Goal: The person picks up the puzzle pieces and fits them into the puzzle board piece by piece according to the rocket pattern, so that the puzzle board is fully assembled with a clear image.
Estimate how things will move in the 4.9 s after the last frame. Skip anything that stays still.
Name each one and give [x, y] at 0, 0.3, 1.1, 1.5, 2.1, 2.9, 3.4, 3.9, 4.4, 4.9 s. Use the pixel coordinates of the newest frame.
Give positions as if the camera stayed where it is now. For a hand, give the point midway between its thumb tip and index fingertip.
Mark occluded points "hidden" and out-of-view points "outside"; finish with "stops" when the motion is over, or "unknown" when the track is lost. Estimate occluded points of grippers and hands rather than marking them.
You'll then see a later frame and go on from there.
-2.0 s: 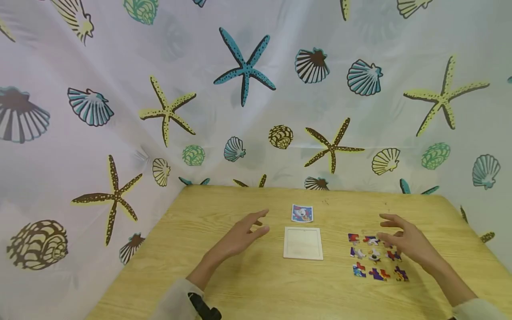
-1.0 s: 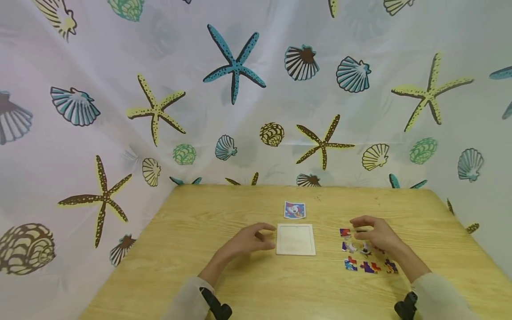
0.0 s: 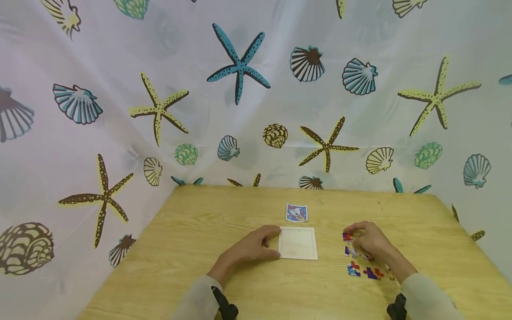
red and purple corner puzzle piece: [348, 236] [348, 237] [336, 231] [326, 229] [309, 229] [294, 235] [289, 235] stops
right hand: [327, 229] [327, 230] [315, 225] [307, 222] [293, 222] [280, 229] [275, 228] stops

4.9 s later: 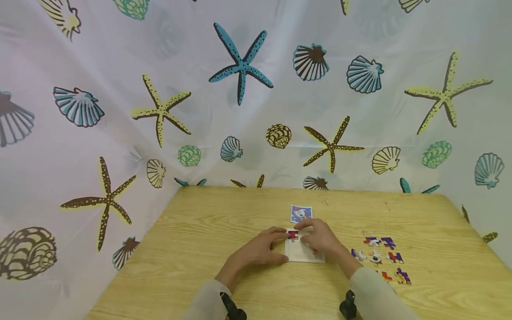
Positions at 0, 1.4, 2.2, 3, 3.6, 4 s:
right hand: [281, 227] [333, 224] [348, 233] [346, 234] [345, 233] [341, 230]

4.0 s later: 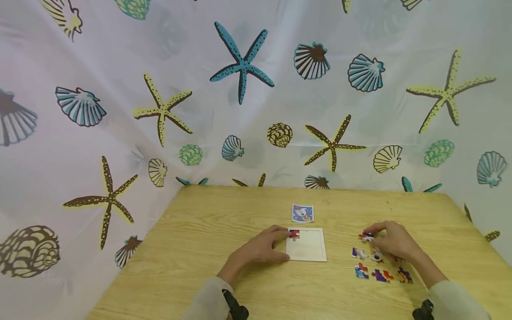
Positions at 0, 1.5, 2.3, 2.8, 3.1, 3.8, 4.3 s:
red, white and blue puzzle piece: [366, 236] [340, 226] [318, 229] [311, 230] [305, 232] stops
right hand: [343, 229] [319, 221] [300, 223] [294, 224] [290, 227] stops

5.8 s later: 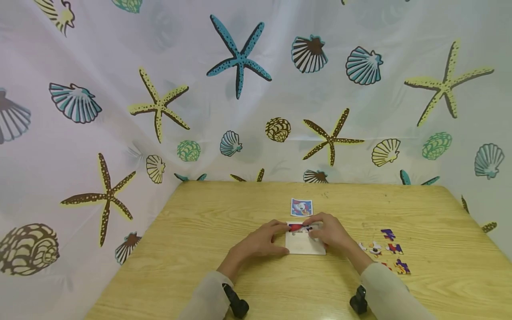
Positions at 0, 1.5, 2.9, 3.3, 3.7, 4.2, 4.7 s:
right hand: [288, 222] [326, 214] [362, 222] [362, 224] stops

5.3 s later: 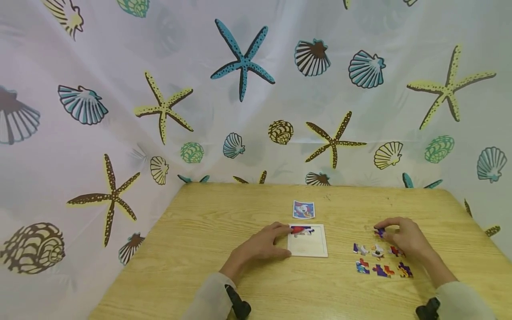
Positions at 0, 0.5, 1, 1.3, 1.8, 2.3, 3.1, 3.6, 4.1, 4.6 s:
dark purple corner puzzle piece: [380, 231] [373, 230] [360, 224] [351, 224] [341, 226] [333, 229] [320, 231] stops
right hand: [354, 224] [346, 222] [336, 218] [328, 218] [320, 220] [313, 223] [303, 223] stops

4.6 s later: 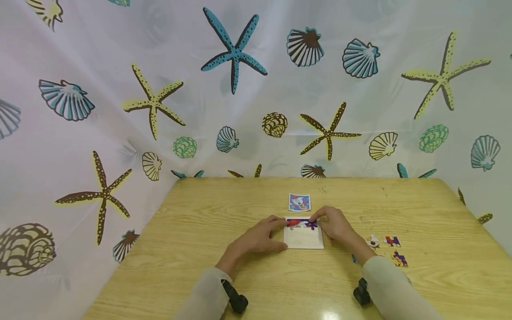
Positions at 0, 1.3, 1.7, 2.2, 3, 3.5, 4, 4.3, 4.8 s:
white and blue edge puzzle piece: [354, 240] [354, 240] [354, 240] [354, 240] [356, 239] [355, 239] [352, 236] [347, 233] [339, 230]
right hand: [296, 215] [313, 214] [318, 217] [325, 223] [331, 230] [331, 232] [327, 230] [324, 226] [315, 222]

